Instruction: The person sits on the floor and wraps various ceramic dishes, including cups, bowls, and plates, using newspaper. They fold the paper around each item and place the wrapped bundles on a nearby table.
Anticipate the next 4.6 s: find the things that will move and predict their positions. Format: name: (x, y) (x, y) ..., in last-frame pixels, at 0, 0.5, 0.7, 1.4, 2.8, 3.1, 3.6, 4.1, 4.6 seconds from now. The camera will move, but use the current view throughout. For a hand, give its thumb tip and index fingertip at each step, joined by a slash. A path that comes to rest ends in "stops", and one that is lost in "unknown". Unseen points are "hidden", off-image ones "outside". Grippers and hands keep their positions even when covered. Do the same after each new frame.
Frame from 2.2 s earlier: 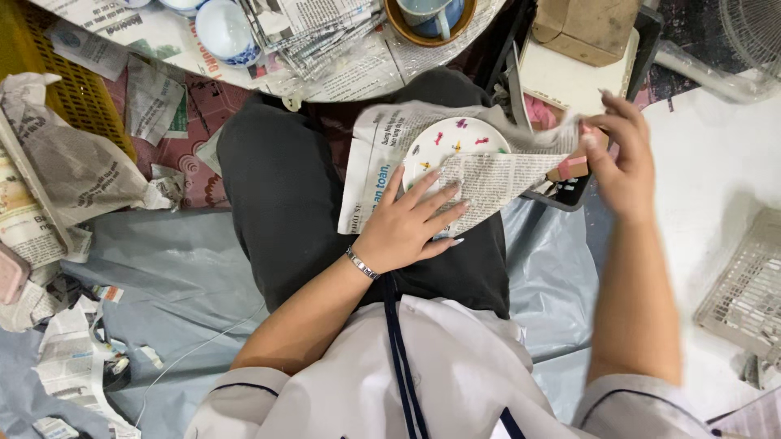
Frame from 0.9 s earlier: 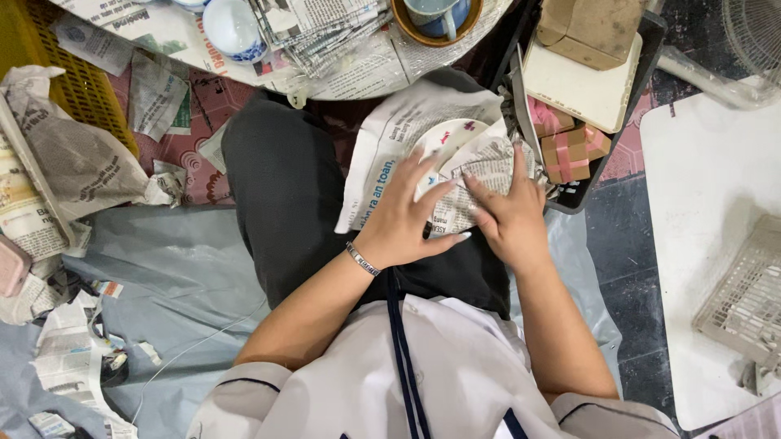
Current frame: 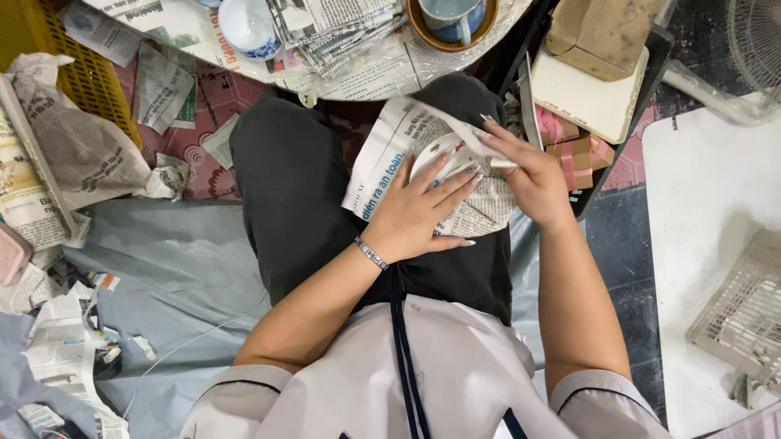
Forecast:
small white plate with colorful motifs: (456, 177) (461, 169) (462, 167) (469, 156) hidden hidden hidden hidden hidden
newspaper sheet with blue and red headlines: (437, 168) (446, 160) (452, 157) (471, 136) (460, 161) (470, 163) (477, 160) (481, 162) (476, 169)
left hand: (461, 244)/(472, 182) (421, 238)/(462, 187) (411, 204)/(461, 175) (464, 204)/(430, 153) (454, 195)/(442, 165) (459, 195)/(432, 135) (465, 252)/(464, 189) (466, 213)/(497, 189) (457, 215)/(490, 195)
right hand: (499, 166)/(485, 141) (473, 240)/(483, 169) (461, 242)/(478, 183) (446, 235)/(477, 191) (501, 170)/(496, 148) (495, 189)/(497, 162) (478, 213)/(477, 187) (489, 231)/(517, 185) (508, 152)/(501, 129)

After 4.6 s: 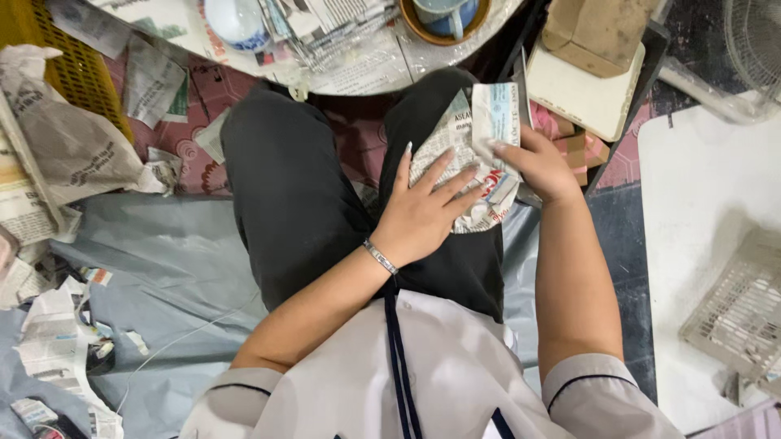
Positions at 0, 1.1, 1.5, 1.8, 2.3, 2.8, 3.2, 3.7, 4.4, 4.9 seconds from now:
newspaper sheet with blue and red headlines: (470, 165) (472, 175) (466, 185) (459, 188) (457, 208) (448, 300) (451, 294) (447, 284) (467, 190) (438, 171)
left hand: (451, 211)/(484, 190) (451, 208)/(471, 174) (448, 208)/(468, 177) (444, 210)/(465, 182) (429, 212)/(449, 199) (419, 284)/(431, 262) (439, 298)/(438, 268) (423, 259)/(416, 268) (436, 177)/(430, 150) (389, 140)/(396, 155)
right hand: (502, 147)/(495, 124) (491, 126)/(489, 88) (478, 153)/(448, 125) (471, 205)/(456, 145) (478, 240)/(450, 186) (471, 344)/(455, 293) (469, 315)/(467, 305) (462, 288)/(471, 264) (529, 177)/(506, 164) (492, 153)/(477, 137)

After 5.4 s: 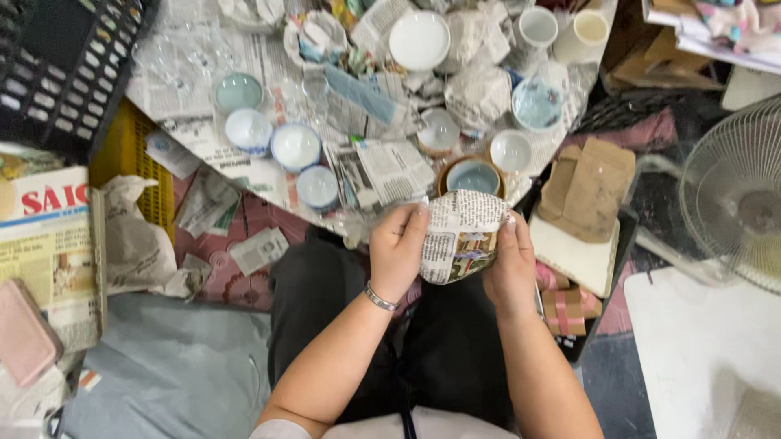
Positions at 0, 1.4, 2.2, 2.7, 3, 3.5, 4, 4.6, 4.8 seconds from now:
newspaper sheet with blue and red headlines: (464, 235) outside outside outside outside hidden hidden hidden hidden
folded newspaper sheet with blue lettering: (390, 171) (390, 171) (390, 171) (390, 171) (390, 171) (389, 155) (425, 149) (402, 132) (402, 144)
left hand: (425, 212)/(428, 212) (416, 138)/(424, 130) (416, 138)/(424, 131) (413, 143)/(424, 136) (400, 147)/(414, 145) (325, 140)/(342, 136) (393, 156)/(391, 157) (368, 149)/(367, 158) (360, 147)/(360, 153)
right hand: (510, 222)/(495, 205) outside (433, 13)/outside outside (495, 125)/(499, 109) (392, 193)/(380, 154) (449, 134)/(443, 132) (430, 153)/(429, 144) (449, 142)/(443, 134)

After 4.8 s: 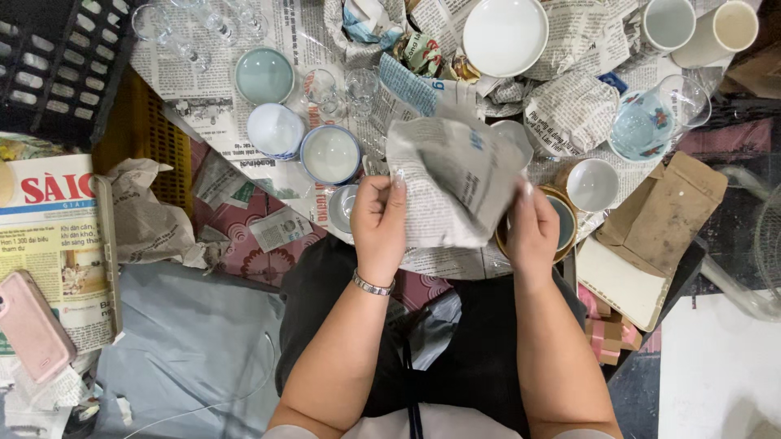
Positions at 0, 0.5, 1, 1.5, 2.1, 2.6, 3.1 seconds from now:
folded newspaper sheet with blue lettering: (454, 180) (464, 187) (467, 201) (464, 209) (475, 215) (472, 202) (468, 175)
left hand: (402, 184)/(401, 189) (424, 195)/(405, 182) (459, 214)/(438, 173) (439, 206)/(432, 169) (435, 215)/(437, 206) (430, 210)/(426, 203) (439, 211)/(440, 200)
right hand: (515, 192)/(506, 171) (504, 195)/(508, 185) (517, 211)/(521, 208) (517, 214)/(518, 209) (550, 202)/(536, 196) (486, 244)/(516, 167) (498, 209)/(564, 160)

